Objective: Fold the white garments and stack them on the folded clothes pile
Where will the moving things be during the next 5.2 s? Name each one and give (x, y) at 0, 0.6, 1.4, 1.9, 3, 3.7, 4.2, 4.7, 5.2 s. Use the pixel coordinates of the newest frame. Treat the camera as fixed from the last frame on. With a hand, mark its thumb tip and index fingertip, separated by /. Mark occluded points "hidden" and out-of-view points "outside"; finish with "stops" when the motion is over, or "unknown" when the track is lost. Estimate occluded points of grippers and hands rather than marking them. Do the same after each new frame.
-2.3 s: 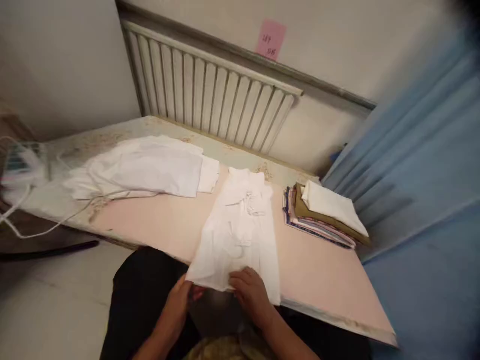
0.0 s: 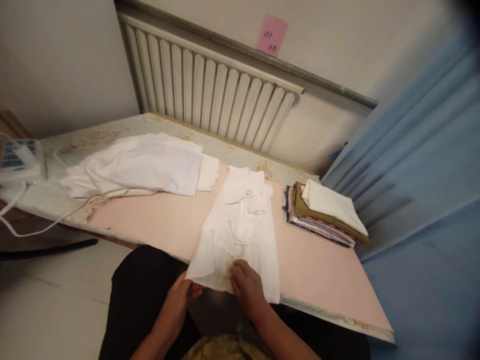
left hand: (198, 274)/(201, 272) (197, 275)/(200, 270) (199, 271)/(197, 259) (212, 269)/(216, 254) (209, 258)/(216, 251) (211, 264)/(218, 257) (215, 268)/(223, 269) (218, 271)/(219, 276) (218, 273)/(219, 276)

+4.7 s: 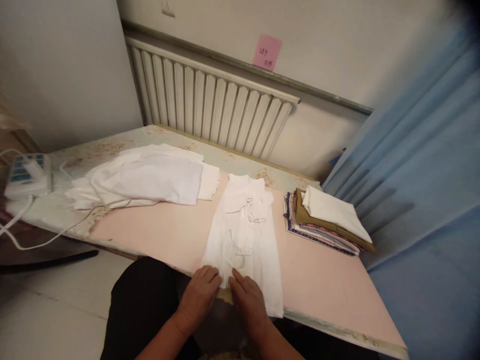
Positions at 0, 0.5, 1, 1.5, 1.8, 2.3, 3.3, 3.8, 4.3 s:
white blouse with ties: (245, 243) (244, 243) (245, 243) (244, 242) (244, 243) (243, 239) (237, 233) stops
left hand: (220, 283)/(220, 288) (219, 285)/(221, 288) (218, 286)/(222, 287) (220, 286)/(222, 287) (216, 275)/(222, 273) (218, 228)/(223, 220) (218, 231)/(225, 222) (219, 231)/(226, 224) (219, 227)/(226, 219)
right hand: (238, 287)/(229, 278) (237, 287)/(228, 276) (234, 286)/(224, 278) (232, 288)/(223, 278) (235, 288)/(224, 279) (233, 289)/(224, 280) (238, 207)/(239, 210) (244, 203)/(242, 203) (231, 194)/(229, 189)

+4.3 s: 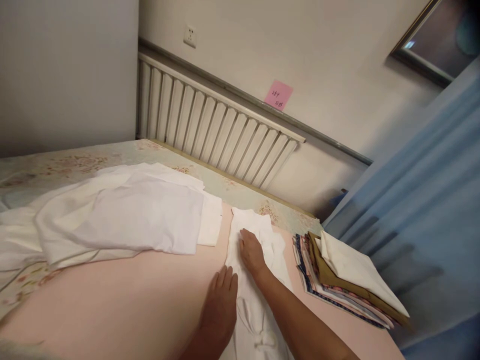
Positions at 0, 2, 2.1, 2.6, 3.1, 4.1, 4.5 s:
white blouse with ties: (253, 297) (257, 294) (257, 294) (255, 290) (257, 295) (265, 316) (269, 319)
left hand: (227, 291)/(237, 276) (235, 294)/(240, 279) (233, 293)/(240, 279) (232, 295)/(239, 279) (234, 295)/(240, 278) (234, 331)/(238, 304) outside/(239, 330)
right hand: (243, 239)/(240, 230) (276, 254)/(276, 244) (272, 253)/(273, 244) (273, 245)/(273, 238) (277, 264)/(277, 251) (292, 355)/(290, 324) outside/(294, 353)

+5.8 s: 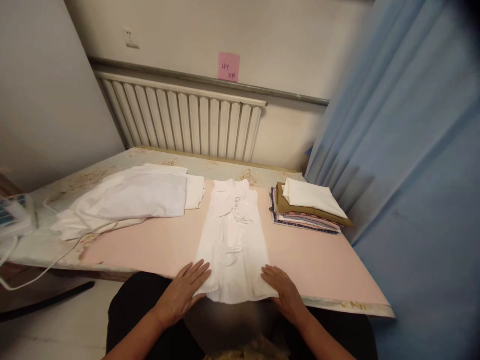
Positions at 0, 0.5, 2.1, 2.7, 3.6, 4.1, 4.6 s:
white blouse with ties: (233, 241) (233, 241) (233, 227) (233, 220) (233, 234) stops
left hand: (200, 291)/(212, 272) (189, 284)/(212, 268) (210, 241)/(214, 239) (212, 220)/(215, 221) (207, 253)/(215, 242) (207, 256)/(213, 247) (199, 250)/(201, 240)
right hand: (267, 296)/(262, 276) (269, 278)/(261, 266) (257, 237)/(258, 241) (260, 225)/(261, 230) (269, 248)/(269, 251) stops

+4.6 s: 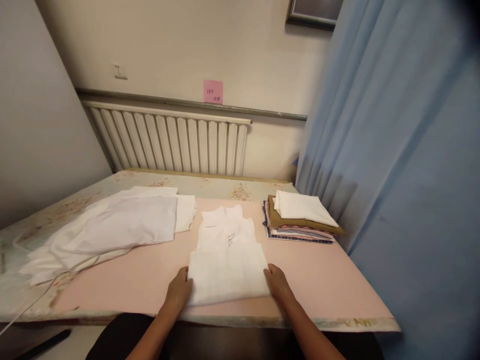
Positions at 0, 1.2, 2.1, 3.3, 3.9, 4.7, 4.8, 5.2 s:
left hand: (191, 279)/(193, 267) (230, 275)/(231, 259) (214, 268)/(213, 253) (217, 275)/(216, 259) (212, 276)/(212, 260) (182, 289)/(181, 280) (182, 291)/(182, 284) (187, 292)/(187, 283)
right hand: (267, 269)/(266, 275) (266, 266)/(262, 257) (243, 268)/(242, 254) (243, 267)/(243, 255) (216, 288)/(217, 269) (244, 276)/(244, 262) stops

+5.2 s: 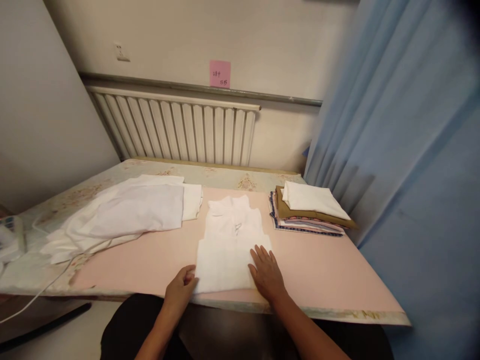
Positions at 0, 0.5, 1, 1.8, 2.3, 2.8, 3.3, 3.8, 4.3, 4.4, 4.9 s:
left hand: (195, 277)/(195, 268) (196, 274)/(196, 256) (194, 271)/(194, 256) (229, 258)/(227, 243) (222, 251)/(218, 238) stops

